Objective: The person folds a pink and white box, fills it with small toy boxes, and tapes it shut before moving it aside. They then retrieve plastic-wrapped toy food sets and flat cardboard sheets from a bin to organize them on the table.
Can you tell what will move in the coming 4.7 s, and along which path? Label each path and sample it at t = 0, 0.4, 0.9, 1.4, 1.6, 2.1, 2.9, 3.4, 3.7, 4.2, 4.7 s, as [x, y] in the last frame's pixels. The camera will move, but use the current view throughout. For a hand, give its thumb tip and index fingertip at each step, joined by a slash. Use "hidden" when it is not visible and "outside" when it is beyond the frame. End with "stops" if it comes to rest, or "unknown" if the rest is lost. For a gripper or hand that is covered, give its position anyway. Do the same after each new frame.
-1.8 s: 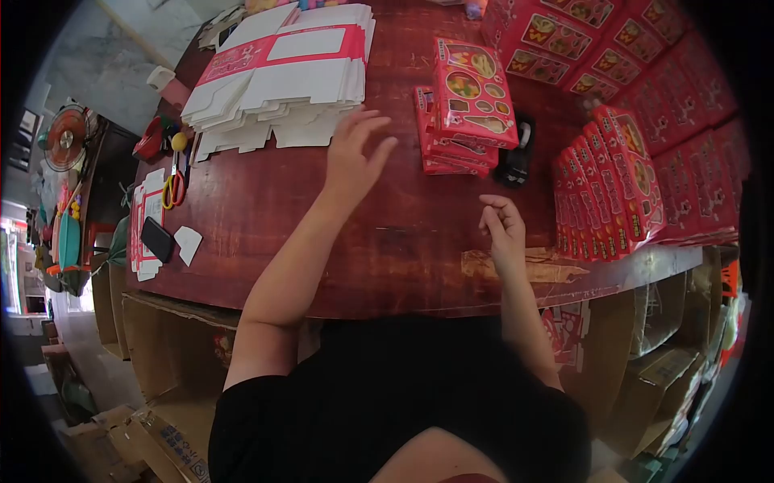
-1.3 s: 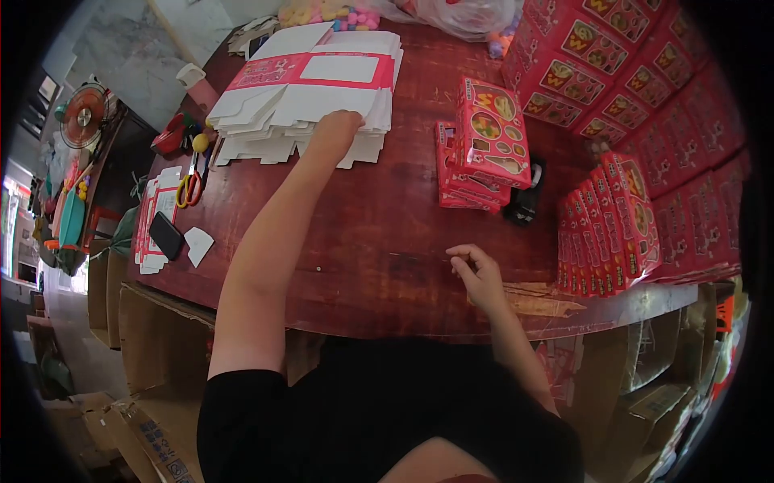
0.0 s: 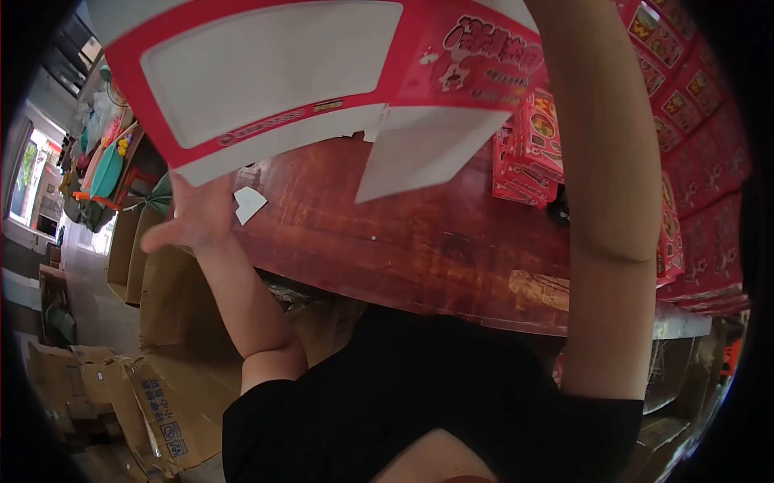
pink and white display box: [327, 85] [361, 146] [388, 197] [380, 184] [385, 181] [391, 182] [389, 186] [371, 185] [310, 173] [352, 211] [345, 182]

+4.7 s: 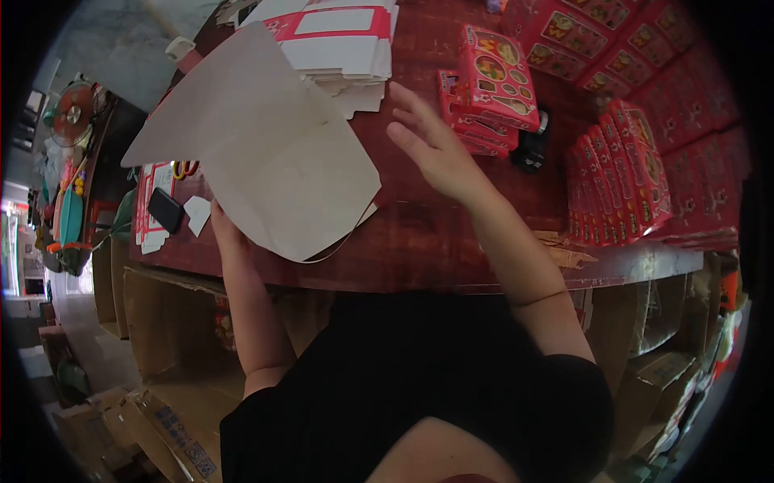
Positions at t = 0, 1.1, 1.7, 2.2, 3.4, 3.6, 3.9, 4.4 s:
pink and white display box: [284, 169] [323, 153] [395, 185] [395, 185] [395, 185] [395, 185] [308, 200] [338, 177]
stack of small pink toy boxes: [498, 80] [506, 75] [486, 69] [527, 84] [548, 156] [560, 152] [377, 100] [325, 152]
left hand: [230, 192]/[231, 186] [199, 107]/[193, 102] [486, 45]/[475, 58] [544, 69]/[522, 51] [431, 168]/[449, 109] [284, 146]/[240, 105] [255, 187]/[244, 157] [243, 191]/[234, 172]
right hand: [392, 133]/[400, 90] [552, 86]/[593, 56] [507, 59]/[498, 74] [555, 104]/[596, 72] [537, 212]/[549, 184] [558, 196]/[565, 130] [382, 167]/[380, 72] [342, 175]/[286, 101]

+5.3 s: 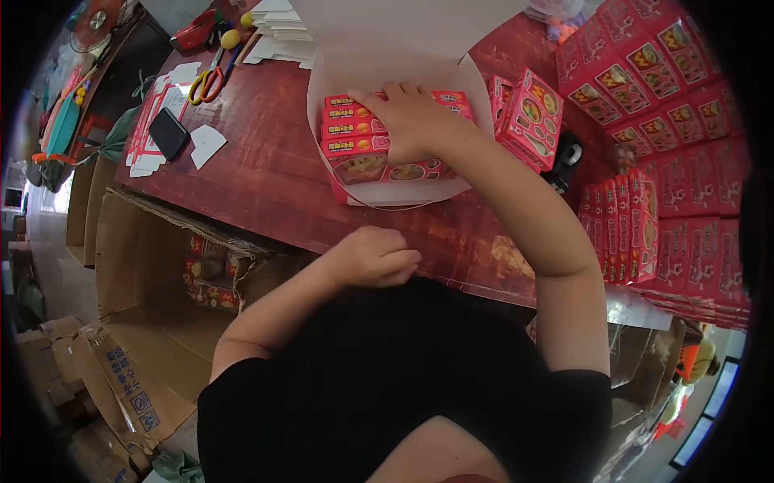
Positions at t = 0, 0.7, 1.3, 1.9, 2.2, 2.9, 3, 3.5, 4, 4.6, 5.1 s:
stack of small pink toy boxes: [389, 139] [405, 144] stops
stack of small pink toy boxes: [527, 118] [527, 118] [527, 118] [536, 121] [522, 154] [558, 207] [544, 235] [536, 233] [547, 234] [601, 89] [490, 124]
left hand: [395, 238]/[400, 222] [436, 232]/[442, 221] [517, 208]/[520, 183] [509, 140]/[487, 121] [498, 170]/[481, 164] [528, 258]/[511, 174] [511, 282]/[507, 182] [502, 269]/[509, 177] [505, 272]/[526, 187] [416, 147]/[406, 104] [451, 95]/[509, 76]
right hand: [386, 159]/[358, 93] [430, 152]/[435, 105] [643, 203]/[676, 174] [542, 109]/[548, 117] [533, 153]/[526, 151] [531, 269]/[564, 220] [529, 292]/[553, 229] [507, 283]/[519, 240] [520, 274]/[543, 235] [574, 188]/[585, 128] [516, 183]/[580, 79]

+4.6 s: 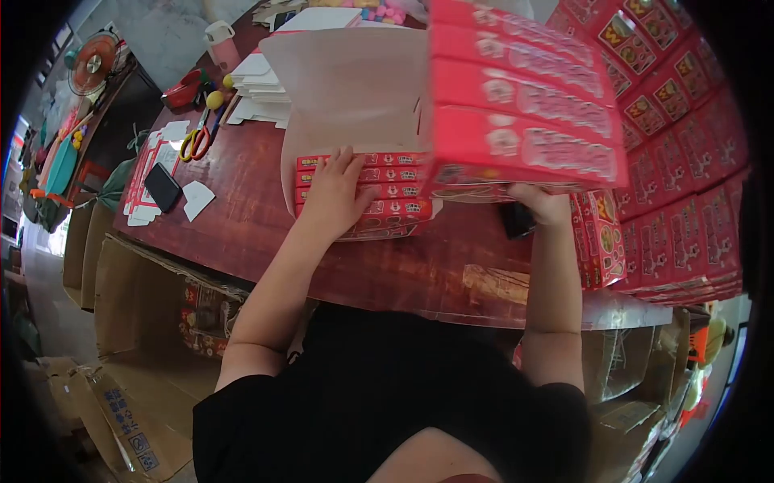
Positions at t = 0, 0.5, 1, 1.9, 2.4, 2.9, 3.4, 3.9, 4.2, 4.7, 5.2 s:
pink and white display box: [357, 145] [357, 145] [357, 145] [357, 145] [357, 145] [357, 145] [393, 165] [393, 182] stops
stack of small pink toy boxes: [520, 106] [414, 162] [411, 139] [352, 121] [360, 130] [359, 139] [391, 145] hidden hidden hidden hidden
left hand: [374, 192]/[361, 155] [371, 145]/[421, 119] [407, 207]/[408, 155] [372, 204]/[356, 173] [373, 202]/[356, 172] [330, 174]/[325, 154] [344, 163]/[344, 139] [332, 154]/[345, 144] [377, 227]/[387, 189] [365, 230]/[366, 204] [341, 233]/[337, 222]
right hand: [509, 202]/[515, 146] [450, 208]/[496, 104] [442, 192]/[492, 81] [355, 146]/[338, 83] [331, 139]/[330, 102] [360, 127]/[351, 104] [435, 164]/[437, 134] [449, 158]/[443, 144] [426, 231]/[426, 185] [432, 229]/[429, 200] [445, 239]/[441, 221]

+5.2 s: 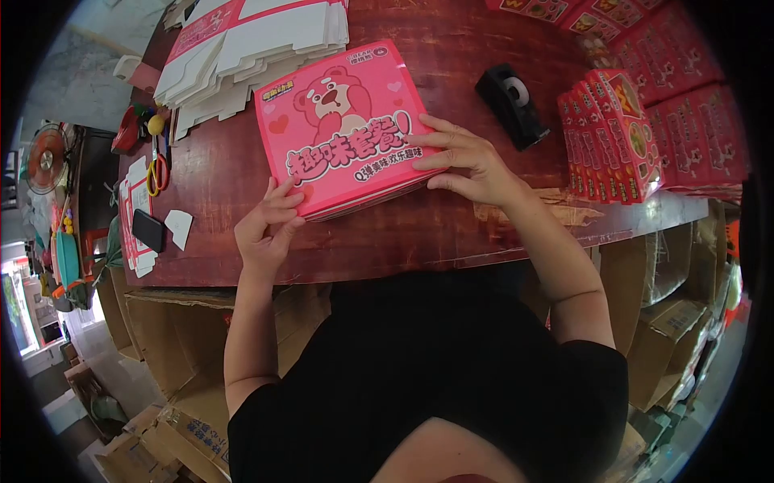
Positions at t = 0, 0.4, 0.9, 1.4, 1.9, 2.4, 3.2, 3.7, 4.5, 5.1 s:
pink and white display box: [345, 130] [344, 129] [369, 125] [427, 100] [431, 101] [426, 102] [431, 101] [447, 95] [426, 99] [419, 95]
left hand: [306, 221]/[295, 212] [313, 218]/[307, 217] [373, 189]/[379, 179] [426, 160]/[437, 145] [453, 166]/[452, 141] [458, 158]/[455, 137] [453, 154]/[474, 132] [437, 162]/[432, 129] [389, 172]/[389, 153] [376, 176]/[383, 156]
right hand: [431, 185]/[417, 167] [426, 184]/[415, 173] [538, 130]/[544, 115] [546, 126]/[545, 127] [548, 141]/[546, 145] [503, 164]/[501, 153] [510, 145]/[526, 126] [543, 127]/[543, 126] [466, 177]/[462, 167] [394, 175]/[411, 140]

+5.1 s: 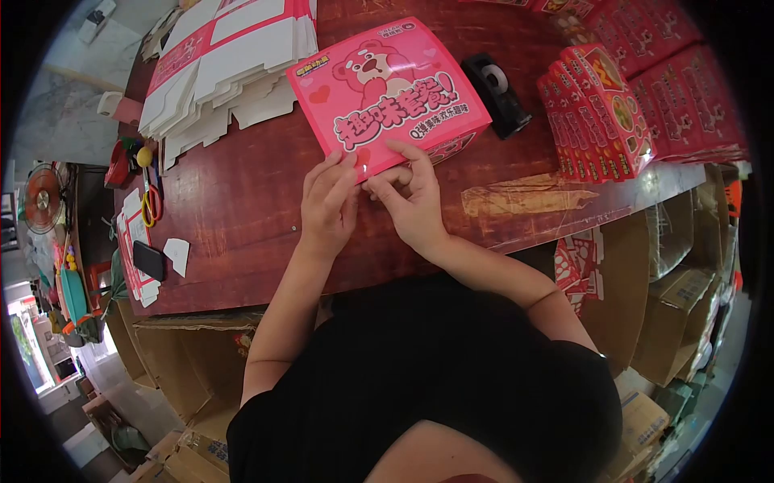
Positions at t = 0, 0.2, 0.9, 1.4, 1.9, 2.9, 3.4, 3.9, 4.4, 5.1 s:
pink and white display box: [387, 99] [387, 99] [401, 101] [400, 43] outside outside [524, 10] [655, 33] [635, 40] [636, 35]
plastic-wrapped toy food set: [571, 29] [571, 29] [571, 29] [571, 29] [579, 48] [689, 199] [662, 184] [673, 179] stops
left hand: [358, 185]/[360, 164] [355, 184]/[365, 162] [337, 141]/[340, 116] [302, 141]/[349, 87] [380, 16]/[423, 7] [425, 9]/[454, 6] [442, 19]/[477, 13] outside outside/[606, 12] outside/[611, 9]
right hand: [374, 182]/[387, 145] [372, 181]/[386, 145] [458, 123]/[479, 95] [606, 192]/[613, 88] [626, 72]/[624, 74] [670, 202]/[683, 202] [673, 197]/[677, 215] [653, 141]/[656, 109] [646, 137]/[645, 108] [644, 149]/[641, 114]

